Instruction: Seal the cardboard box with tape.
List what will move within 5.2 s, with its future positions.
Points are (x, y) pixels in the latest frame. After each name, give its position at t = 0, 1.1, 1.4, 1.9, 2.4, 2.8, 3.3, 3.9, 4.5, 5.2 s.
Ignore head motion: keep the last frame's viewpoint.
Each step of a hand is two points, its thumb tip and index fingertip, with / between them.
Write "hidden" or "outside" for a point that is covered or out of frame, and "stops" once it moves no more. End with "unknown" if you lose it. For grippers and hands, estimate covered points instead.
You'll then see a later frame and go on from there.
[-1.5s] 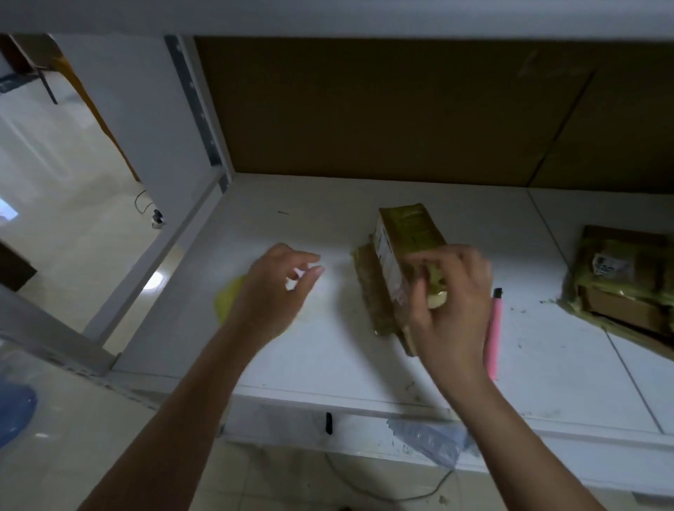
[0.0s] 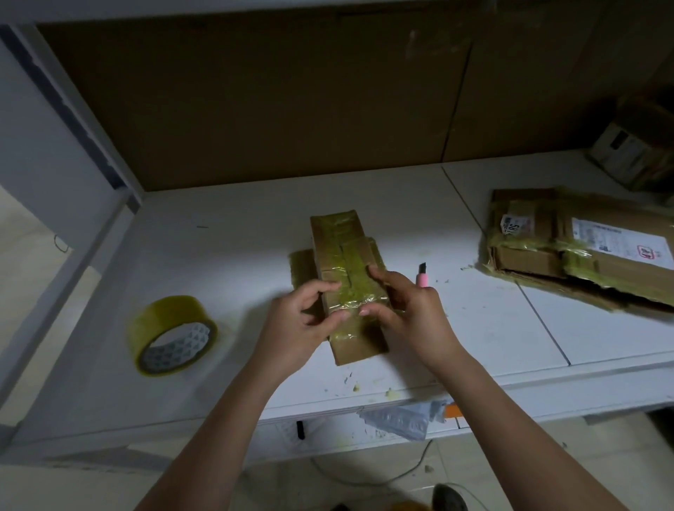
small narrow cardboard box: (345, 279) (347, 279) (349, 280) (349, 279) (350, 280) (349, 280) (352, 269) (328, 193) (329, 230) (318, 253)
left hand: (348, 315)/(344, 288) (341, 316)/(349, 292) (343, 323)/(347, 290) (349, 320)/(352, 286) (339, 311)/(348, 293) (342, 300)/(348, 289) (324, 295)/(323, 250) (288, 256)/(286, 230) (309, 260)/(306, 240) (311, 286)/(297, 248)
right hand: (358, 305)/(364, 265) (374, 309)/(365, 278) (372, 324)/(366, 280) (370, 316)/(368, 279) (372, 302)/(367, 281) (370, 288)/(363, 279) (392, 240)/(427, 203) (393, 220)/(402, 210) (364, 262)/(390, 215) (358, 269)/(350, 262)

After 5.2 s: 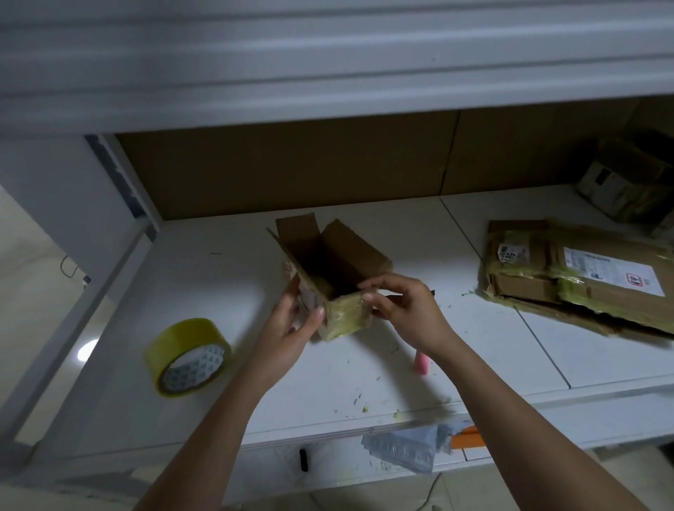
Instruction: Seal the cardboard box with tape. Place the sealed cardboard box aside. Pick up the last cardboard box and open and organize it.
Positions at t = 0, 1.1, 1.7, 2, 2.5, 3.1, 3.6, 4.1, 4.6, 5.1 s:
small narrow cardboard box: (330, 278) (609, 254) outside outside (639, 263) (654, 260) stops
larger cardboard box with shipping labels: (582, 277) (582, 277) (602, 276) (555, 285) (550, 286) (552, 285) (547, 283) (524, 260) (455, 238) (394, 287)
left hand: (323, 309)/(310, 273) (597, 299)/(575, 254) (654, 334)/(650, 300) (607, 310)/(592, 304) (597, 344)/(573, 308) (575, 317)/(557, 293) (497, 291)/(464, 278) (441, 256)/(428, 247) (347, 229)/(329, 202) (285, 279)/(280, 252)
right hand: (366, 293)/(359, 287) outside outside outside outside outside (632, 318)/(622, 297) (587, 283)/(590, 272) (554, 232)/(548, 230) (457, 270)/(458, 205)

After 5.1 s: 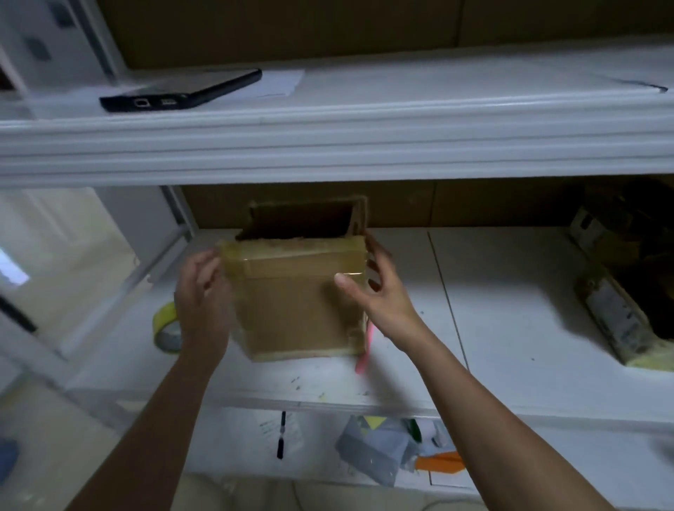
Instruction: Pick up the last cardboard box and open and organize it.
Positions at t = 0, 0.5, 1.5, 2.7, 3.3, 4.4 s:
larger cardboard box with shipping labels: (299, 287) (273, 303) (277, 299) (296, 317) stops
left hand: (226, 272)/(225, 253) (220, 282)/(204, 265) (237, 264)/(222, 254) (253, 270)/(242, 266) (251, 273)/(254, 274) (242, 256)/(249, 282)
right hand: (335, 278)/(356, 233) (318, 272)/(328, 254) (328, 257)/(338, 250) (336, 272)/(337, 257) (345, 271)/(344, 262) (329, 270)/(357, 247)

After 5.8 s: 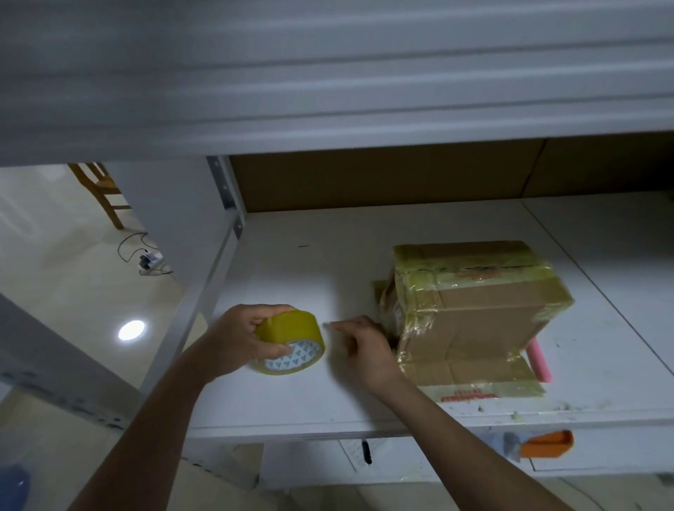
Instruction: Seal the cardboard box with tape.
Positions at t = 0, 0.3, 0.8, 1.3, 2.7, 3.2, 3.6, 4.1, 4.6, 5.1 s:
larger cardboard box with shipping labels: (471, 314) (471, 314) (471, 314) (471, 314) (471, 314) (471, 314) (482, 328) (473, 332) (465, 324) (460, 320)
yellow tape roll: (289, 342) (289, 341) (292, 339) (241, 297) (491, 247) (494, 249) (497, 247) (501, 248) (450, 248) (400, 264)
left hand: (287, 354)/(296, 315) (288, 353)/(296, 315) (290, 355)/(297, 313) (234, 310)/(228, 255) (479, 277)/(467, 240) (479, 278)/(480, 240) (481, 276)/(485, 241) (484, 271)/(490, 231) (437, 260)/(447, 206) (381, 260)/(419, 226)
right hand: (353, 343)/(330, 324) (358, 341)/(328, 330) (346, 322)/(338, 326) (317, 252)/(298, 253) (559, 263)/(564, 246) (523, 289)/(519, 277) (542, 302)/(538, 249) (498, 314)/(517, 241) (479, 317)/(503, 243) (479, 301)/(497, 239)

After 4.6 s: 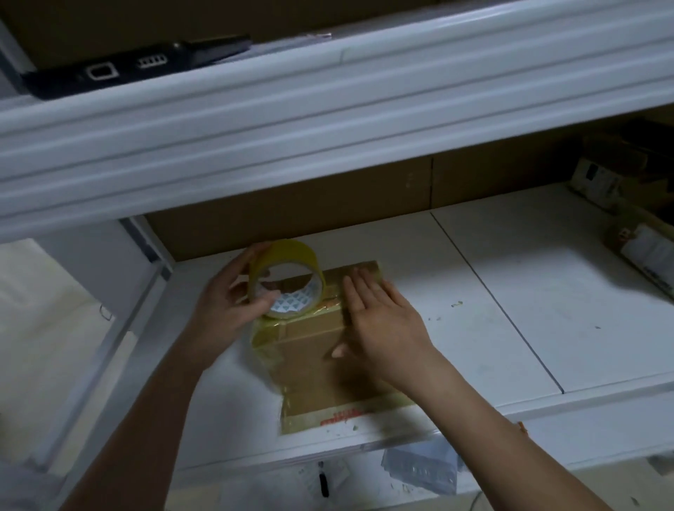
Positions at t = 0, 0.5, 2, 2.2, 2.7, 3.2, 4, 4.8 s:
larger cardboard box with shipping labels: (331, 346) (327, 343) (334, 305) (327, 294) (323, 289) stops
yellow tape roll: (286, 279) (232, 303) (277, 372) (296, 374) (303, 371) (340, 363) (327, 375) (316, 368)
left hand: (278, 292)/(271, 244) (219, 302)/(236, 268) (270, 341)/(271, 337) (297, 342)/(293, 344) (302, 332)/(303, 326) (314, 338)/(317, 340) (313, 328)/(311, 339) (310, 333)/(315, 329)
right hand: (326, 339)/(345, 265) (333, 323)/(338, 263) (287, 342)/(300, 292) (317, 323)/(309, 280) (306, 320)/(314, 280) (317, 309)/(318, 276) (316, 314)/(321, 282) (377, 292)/(376, 266)

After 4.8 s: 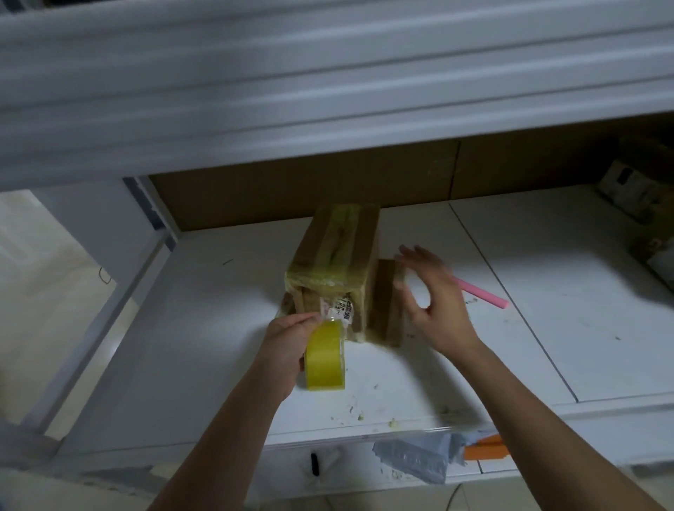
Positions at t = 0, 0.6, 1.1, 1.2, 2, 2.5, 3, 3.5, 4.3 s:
yellow tape roll: (324, 354) (326, 356) (325, 358) (319, 357) (306, 375) (296, 384) (312, 383) (309, 397) (190, 411)
pink utility knife: (479, 292) (451, 291) (444, 308) (441, 301) (350, 323) (400, 301) (457, 317) stops
left hand: (321, 318)/(326, 314) (320, 317)/(324, 315) (323, 319)/(328, 314) (316, 318)/(322, 312) (309, 330)/(310, 328) (291, 335)/(297, 347) (313, 334)/(317, 344) (321, 345)/(321, 349) (217, 358)/(194, 381)
right hand: (395, 283)/(396, 255) (468, 304)/(457, 299) (438, 317)/(435, 299) (424, 306)/(431, 296) (336, 323)/(342, 327) (374, 298)/(370, 299) (453, 340)/(458, 311) (356, 352)/(352, 350) (247, 362)/(266, 379)

